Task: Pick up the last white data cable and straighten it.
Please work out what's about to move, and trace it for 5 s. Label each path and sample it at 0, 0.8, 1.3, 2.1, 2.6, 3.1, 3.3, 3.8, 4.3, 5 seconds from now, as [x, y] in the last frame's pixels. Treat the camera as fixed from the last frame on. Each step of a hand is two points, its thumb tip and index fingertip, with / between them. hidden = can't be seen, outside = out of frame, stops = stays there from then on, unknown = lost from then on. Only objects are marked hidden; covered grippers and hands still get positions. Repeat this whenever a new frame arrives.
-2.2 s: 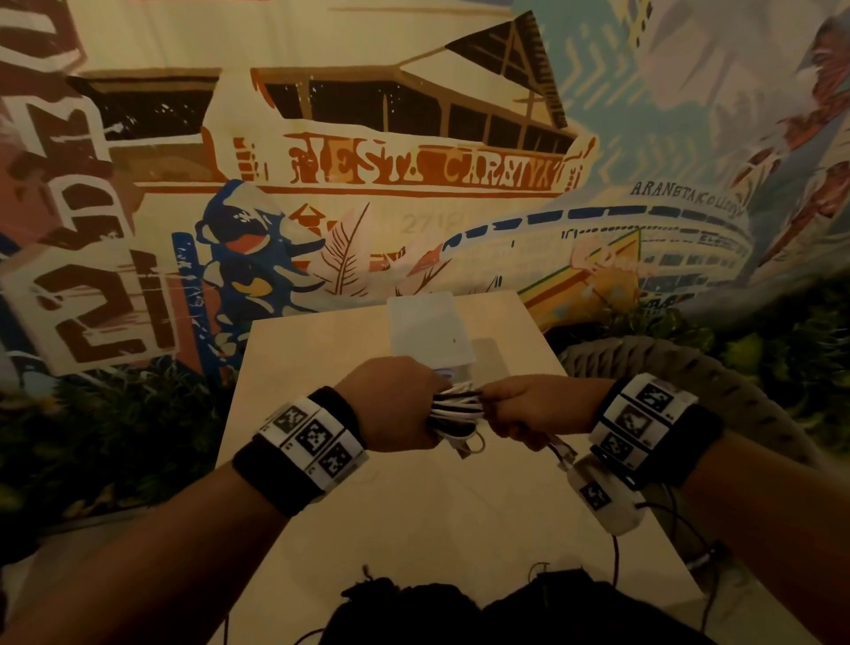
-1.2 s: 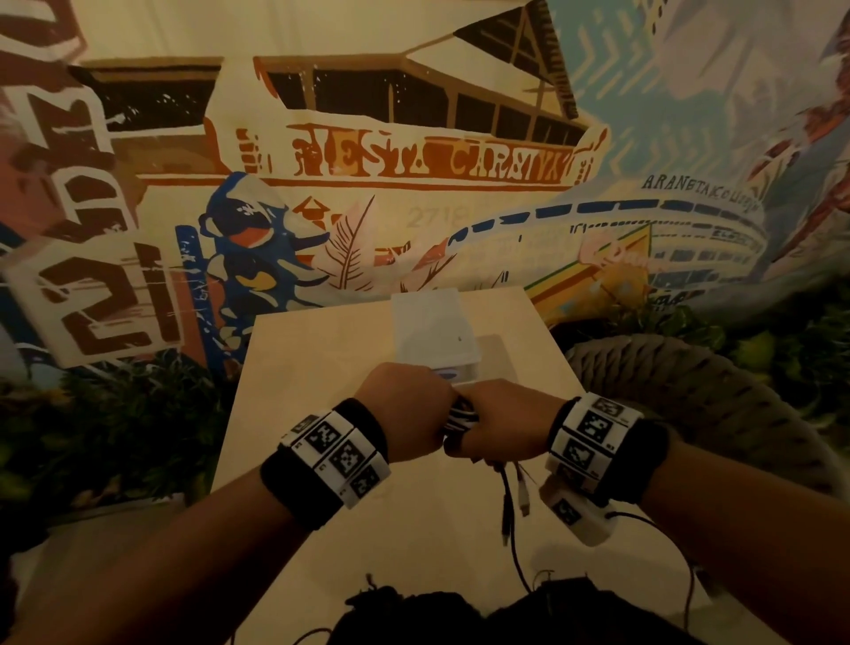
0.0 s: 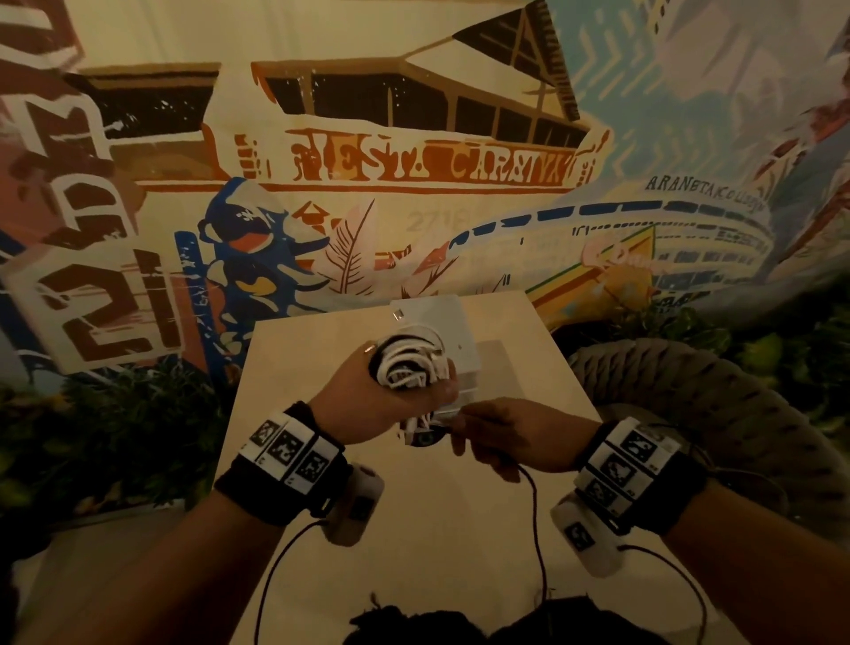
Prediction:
bundle of black and white data cables: [409, 370] [459, 428] [476, 459] [452, 413] [441, 406] [406, 376] [402, 376] [450, 436] [459, 448] [455, 463]
left hand: [447, 384]/[447, 375] [458, 425]/[450, 408] [461, 441]/[448, 434] [461, 455]/[442, 332] [481, 419]/[497, 400] [449, 385]/[447, 382] [437, 393]/[431, 386] [450, 446]/[448, 427] [447, 450]/[438, 452] [452, 472]/[447, 452]
right hand: [451, 418]/[461, 450] [467, 415]/[447, 432] [445, 465]/[433, 453] [459, 444]/[456, 442] [440, 445]/[418, 426] [444, 472]/[427, 458] [456, 443]/[456, 472] [470, 436]/[448, 459] [440, 492]/[438, 484] [447, 500]/[451, 497]

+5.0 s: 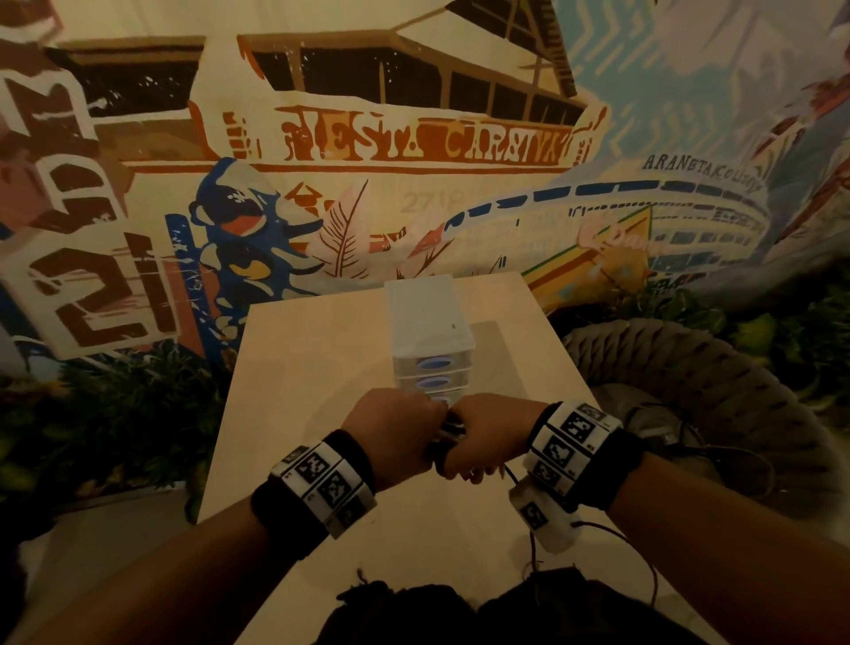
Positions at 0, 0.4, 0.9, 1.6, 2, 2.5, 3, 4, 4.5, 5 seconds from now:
bundle of black and white data cables: [448, 436] [445, 387] [422, 372] [452, 427] [452, 420] [457, 428] [440, 421] [421, 396] [420, 379] [414, 411]
left hand: [444, 445]/[439, 426] [442, 431]/[422, 319] [466, 390]/[472, 374] [457, 438]/[449, 425] [432, 435]/[448, 402] [451, 431]/[447, 418] [446, 437]/[448, 414] [458, 451]/[459, 374] [462, 395]/[456, 387] [417, 436]/[403, 414]
right hand: [439, 472]/[443, 469] [455, 422]/[465, 429] [419, 422]/[409, 419] [446, 437]/[448, 449] [456, 400]/[436, 414] [423, 464]/[421, 447] [426, 454]/[432, 447] [429, 439]/[398, 413] [429, 462]/[408, 440] [453, 415]/[444, 463]

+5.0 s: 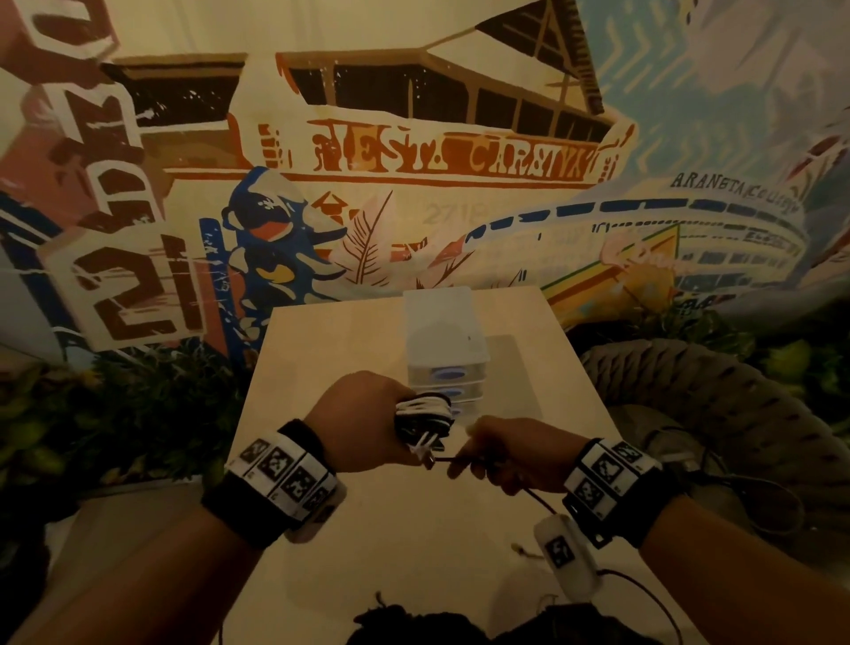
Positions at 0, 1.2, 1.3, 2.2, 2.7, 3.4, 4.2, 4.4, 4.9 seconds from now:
bundle of black and white data cables: [425, 420] [440, 446] [439, 427] [442, 399] [447, 407] [448, 416] [458, 444] [462, 446] [455, 423]
left hand: [427, 446]/[414, 423] [444, 458]/[453, 405] [446, 452]/[457, 371] [478, 422]/[482, 396] [454, 422]/[447, 420] [440, 420]/[435, 412] [443, 431]/[434, 434] [446, 427]/[445, 427] [445, 434]/[470, 381]
right hand: [463, 427]/[452, 474] [442, 473]/[453, 479] [442, 456]/[453, 462] [414, 464]/[438, 472] [447, 432]/[446, 452] [479, 401]/[490, 433] [444, 440]/[462, 452] [444, 449]/[447, 443] [444, 448]/[460, 452]

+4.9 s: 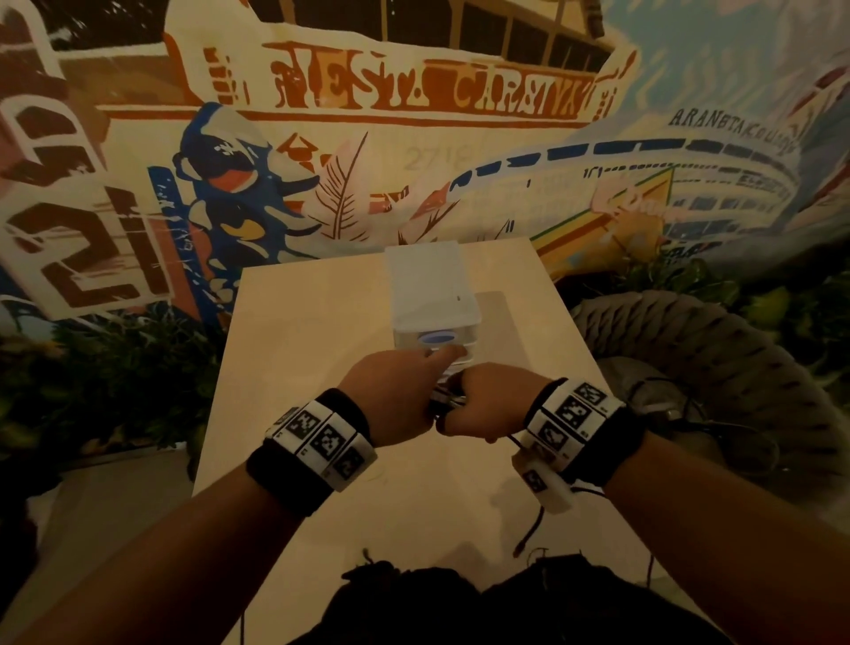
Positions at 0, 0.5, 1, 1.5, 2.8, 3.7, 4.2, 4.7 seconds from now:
bundle of black and white data cables: [448, 396] [448, 342] [421, 347] [384, 324] [420, 382] [423, 391] [418, 370] [410, 378]
left hand: [437, 408]/[463, 350] [436, 388]/[418, 292] [467, 372]/[473, 352] [426, 332]/[425, 326] [413, 377]/[402, 382] [434, 409]/[452, 387] [449, 377]/[458, 367] [432, 389]/[452, 380]
right hand: [437, 424]/[455, 428] [454, 383]/[450, 388] [419, 403]/[413, 397] [438, 393]/[434, 418] [478, 369]/[459, 424] [427, 368]/[443, 388] [432, 396]/[425, 390] [459, 388]/[468, 362]

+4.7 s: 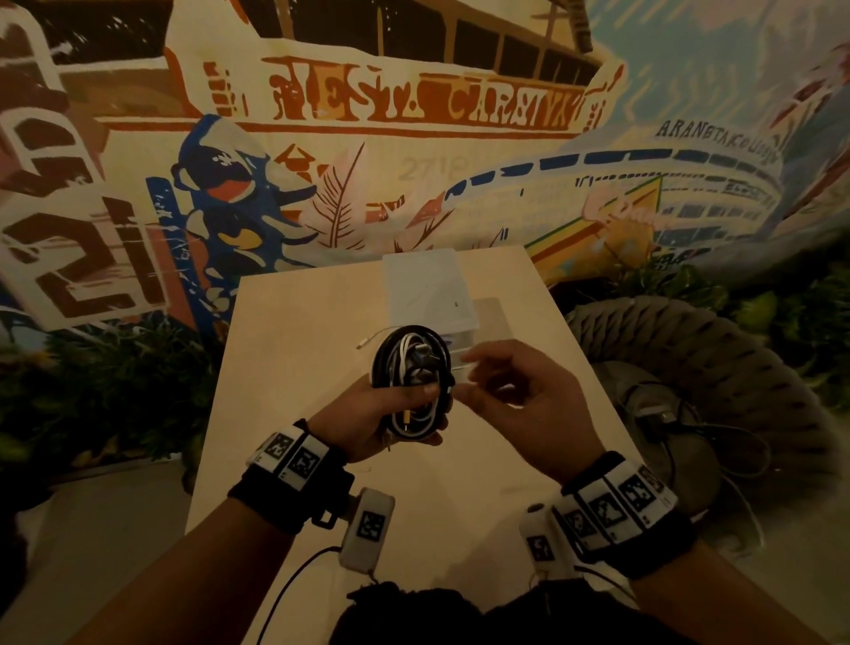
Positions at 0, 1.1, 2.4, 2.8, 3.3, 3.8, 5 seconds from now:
bundle of black and white data cables: [412, 380] [433, 404] [449, 412] [446, 426] [426, 400] [399, 372] [408, 361]
left hand: [434, 390]/[452, 382] [443, 422]/[449, 415] [460, 422]/[475, 415] [465, 433]/[476, 439] [455, 405]/[456, 403] [419, 363]/[429, 367] [445, 393]/[447, 362]
right hand: [460, 389]/[468, 363] [425, 389]/[424, 381] [421, 387]/[410, 325] [418, 376]/[410, 389] [470, 358]/[473, 359] [451, 376]/[440, 381] [440, 367]/[439, 366]

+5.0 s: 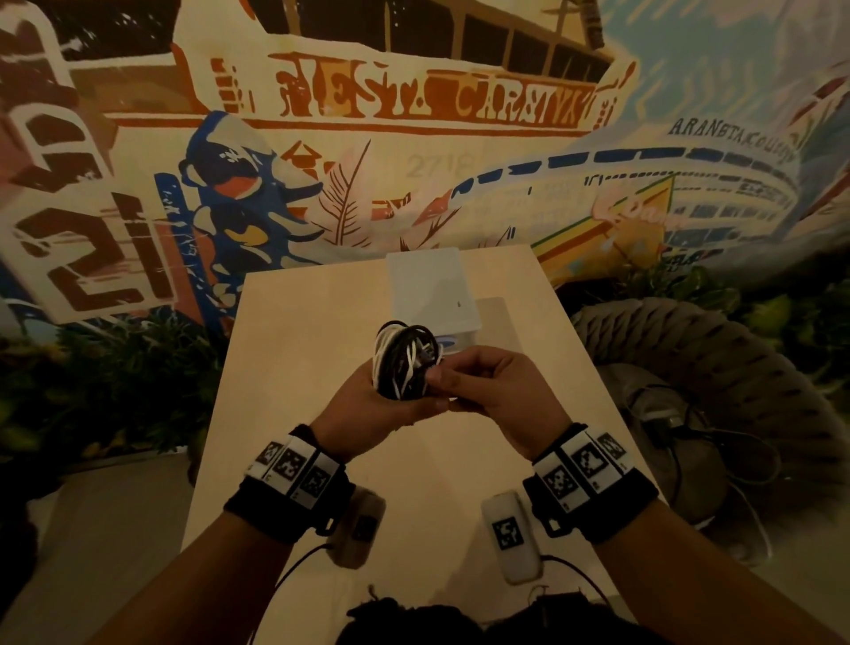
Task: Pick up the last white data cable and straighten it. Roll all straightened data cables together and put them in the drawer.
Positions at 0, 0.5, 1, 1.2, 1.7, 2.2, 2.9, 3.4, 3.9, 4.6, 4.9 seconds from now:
bundle of black and white data cables: [405, 363] [405, 400] [383, 436] [394, 387] [418, 307] [424, 307] [427, 306] [453, 393] [454, 402] [453, 402] [434, 393]
clear plastic drawer with blue handle: hidden hidden hidden hidden [435, 377] [435, 370] [439, 400] [448, 404] [455, 395] [447, 373] [447, 373]
left hand: [442, 396]/[445, 365] [428, 417]/[438, 415] [405, 450]/[423, 426] [403, 406]/[407, 399] [414, 316]/[416, 300] [414, 316]/[420, 294] [413, 316]/[419, 293] [444, 390]/[450, 392] [442, 393]/[439, 387] [466, 415]/[448, 372] [446, 428]/[448, 401]
right hand: [437, 370]/[436, 369] [379, 390]/[385, 314] [356, 390]/[355, 388] [416, 387]/[429, 347] [468, 398]/[447, 396] [445, 378]/[437, 371] [452, 445]/[443, 436] [456, 445]/[445, 439] [455, 449]/[443, 446] [465, 444]/[457, 453] [452, 397]/[445, 373]

